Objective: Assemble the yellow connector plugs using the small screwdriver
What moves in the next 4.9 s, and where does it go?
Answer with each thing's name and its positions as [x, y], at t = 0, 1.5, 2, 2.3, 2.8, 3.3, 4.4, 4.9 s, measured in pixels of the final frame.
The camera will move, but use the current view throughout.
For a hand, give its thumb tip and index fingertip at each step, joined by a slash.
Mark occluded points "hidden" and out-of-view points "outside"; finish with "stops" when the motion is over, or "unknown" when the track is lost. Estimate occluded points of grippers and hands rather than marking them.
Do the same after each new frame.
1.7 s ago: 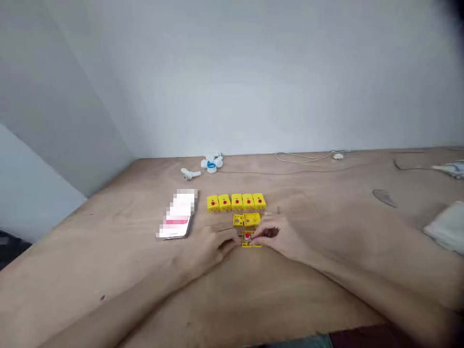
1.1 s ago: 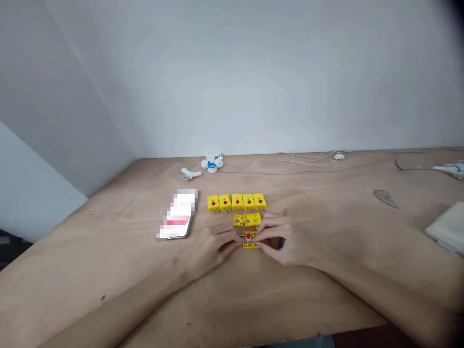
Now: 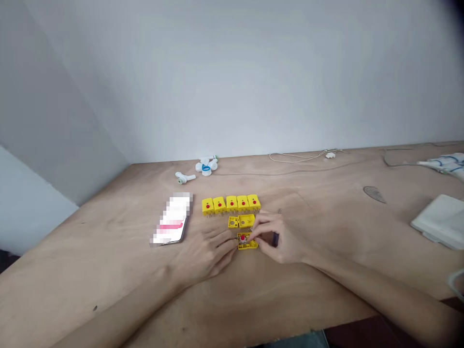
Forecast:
yellow plug body with red button: [247, 241] [249, 241] [249, 245] [247, 249] [247, 253] [247, 254] [246, 249] [246, 248]
left hand: [235, 251]/[242, 248] [241, 255]/[245, 235] [241, 250]/[246, 237] [242, 257]/[248, 239] [242, 255]/[249, 244] [242, 258]/[252, 244] [242, 256]/[245, 240] [242, 256]/[243, 238]
right hand: [259, 240]/[250, 244] [255, 235]/[252, 236] [255, 239]/[252, 240] [256, 244]/[253, 246] [255, 249]/[252, 251] [253, 248]/[252, 252] [261, 247]/[246, 246] [261, 241]/[246, 246]

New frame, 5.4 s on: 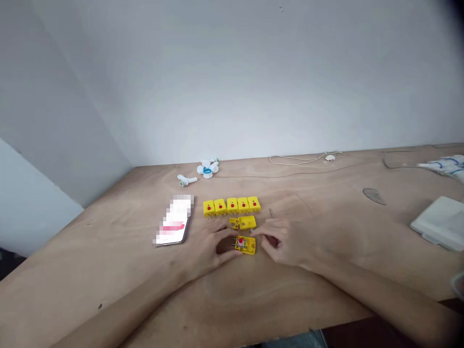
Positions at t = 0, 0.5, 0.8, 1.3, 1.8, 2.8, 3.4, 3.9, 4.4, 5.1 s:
left hand: [241, 253]/[243, 236] [228, 246]/[241, 239] [227, 247]/[242, 242] [232, 248]/[243, 241] [224, 245]/[238, 233] [234, 248]/[238, 233] [235, 266]/[245, 253] [235, 262]/[245, 257] [237, 255]/[242, 259] [227, 234]/[235, 232]
right hand: [263, 238]/[251, 238] [261, 240]/[252, 238] [248, 255]/[240, 238] [248, 253]/[241, 238] [249, 244]/[244, 232] [252, 243]/[259, 238] [249, 256]/[252, 248] [248, 256]/[253, 248] [248, 255]/[252, 249] [253, 248]/[255, 246]

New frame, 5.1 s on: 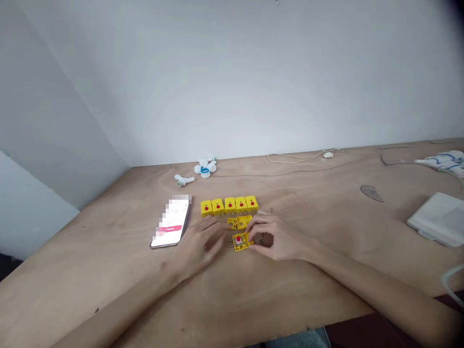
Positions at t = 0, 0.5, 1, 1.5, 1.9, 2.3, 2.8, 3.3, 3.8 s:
small yellow plug cover with hole: [232, 222] [233, 225] [232, 224] [232, 229] [236, 237] stops
left hand: [225, 234]/[233, 232] [228, 228]/[229, 233] [225, 225]/[227, 230] [230, 223]/[230, 225] [236, 230]/[235, 235] [238, 244]/[238, 239] [239, 243]/[235, 239] [238, 244]/[233, 240] [236, 248]/[235, 238]

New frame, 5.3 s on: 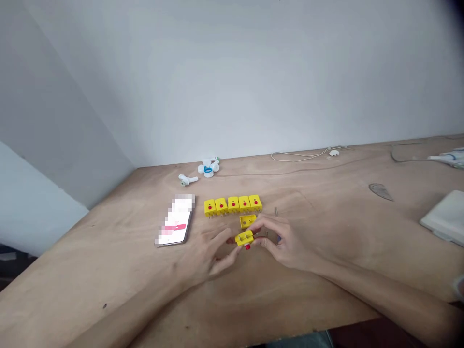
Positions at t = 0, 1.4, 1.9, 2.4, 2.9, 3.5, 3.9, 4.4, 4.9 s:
yellow plug body with red button: [244, 238] [247, 248] [246, 246] [245, 244] [245, 244] [249, 246] stops
left hand: [236, 246]/[234, 248] [239, 253]/[244, 239] [241, 252]/[245, 240] [241, 252]/[244, 237] [241, 254]/[244, 236] [246, 257]/[245, 240] [248, 256]/[247, 242] [247, 257]/[246, 241] [245, 256]/[243, 239]
right hand: [254, 238]/[251, 238] [260, 236]/[250, 233] [266, 232]/[254, 232] [265, 228]/[258, 232] [261, 227]/[264, 232] [253, 230]/[256, 233] [251, 236]/[252, 240] [259, 243]/[252, 243] [277, 240]/[270, 241]

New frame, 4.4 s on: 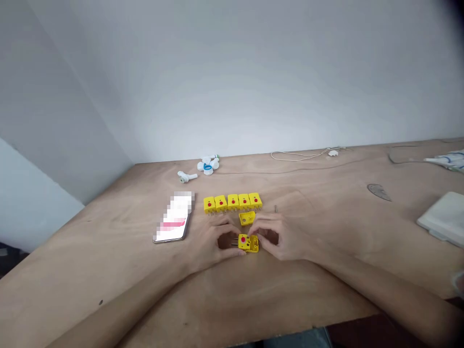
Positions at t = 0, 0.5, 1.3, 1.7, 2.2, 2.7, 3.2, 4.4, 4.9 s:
tiny metal screw: [264, 238] [264, 238] [262, 237] [263, 237] [263, 238] [253, 241] [249, 240] stops
right hand: [258, 240]/[251, 241] [277, 237]/[270, 239] [263, 238]/[266, 242] [271, 240]/[269, 241] [267, 237]/[267, 241] [255, 241]/[257, 242] [249, 240]/[253, 243] [259, 243]/[253, 246] [252, 241]/[250, 243]

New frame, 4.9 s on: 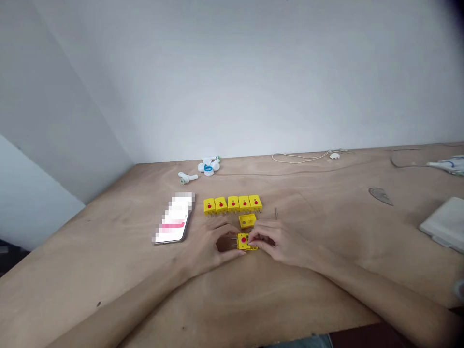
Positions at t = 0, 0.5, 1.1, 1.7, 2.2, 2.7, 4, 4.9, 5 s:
small purple and red screwdriver: [279, 235] [279, 235] [279, 235] [279, 235] [279, 235] [276, 232] [272, 205] stops
left hand: [245, 254]/[244, 238] [245, 252]/[242, 238] [244, 249]/[239, 238] [241, 250]/[241, 236] [239, 251]/[242, 236] [240, 251]/[239, 236] [240, 249]/[236, 237] stops
right hand: [252, 244]/[250, 246] [254, 247]/[247, 247] [258, 247]/[246, 248] [266, 226]/[257, 228] [273, 217]/[267, 221] [282, 233]/[278, 242] [274, 198]/[273, 205] stops

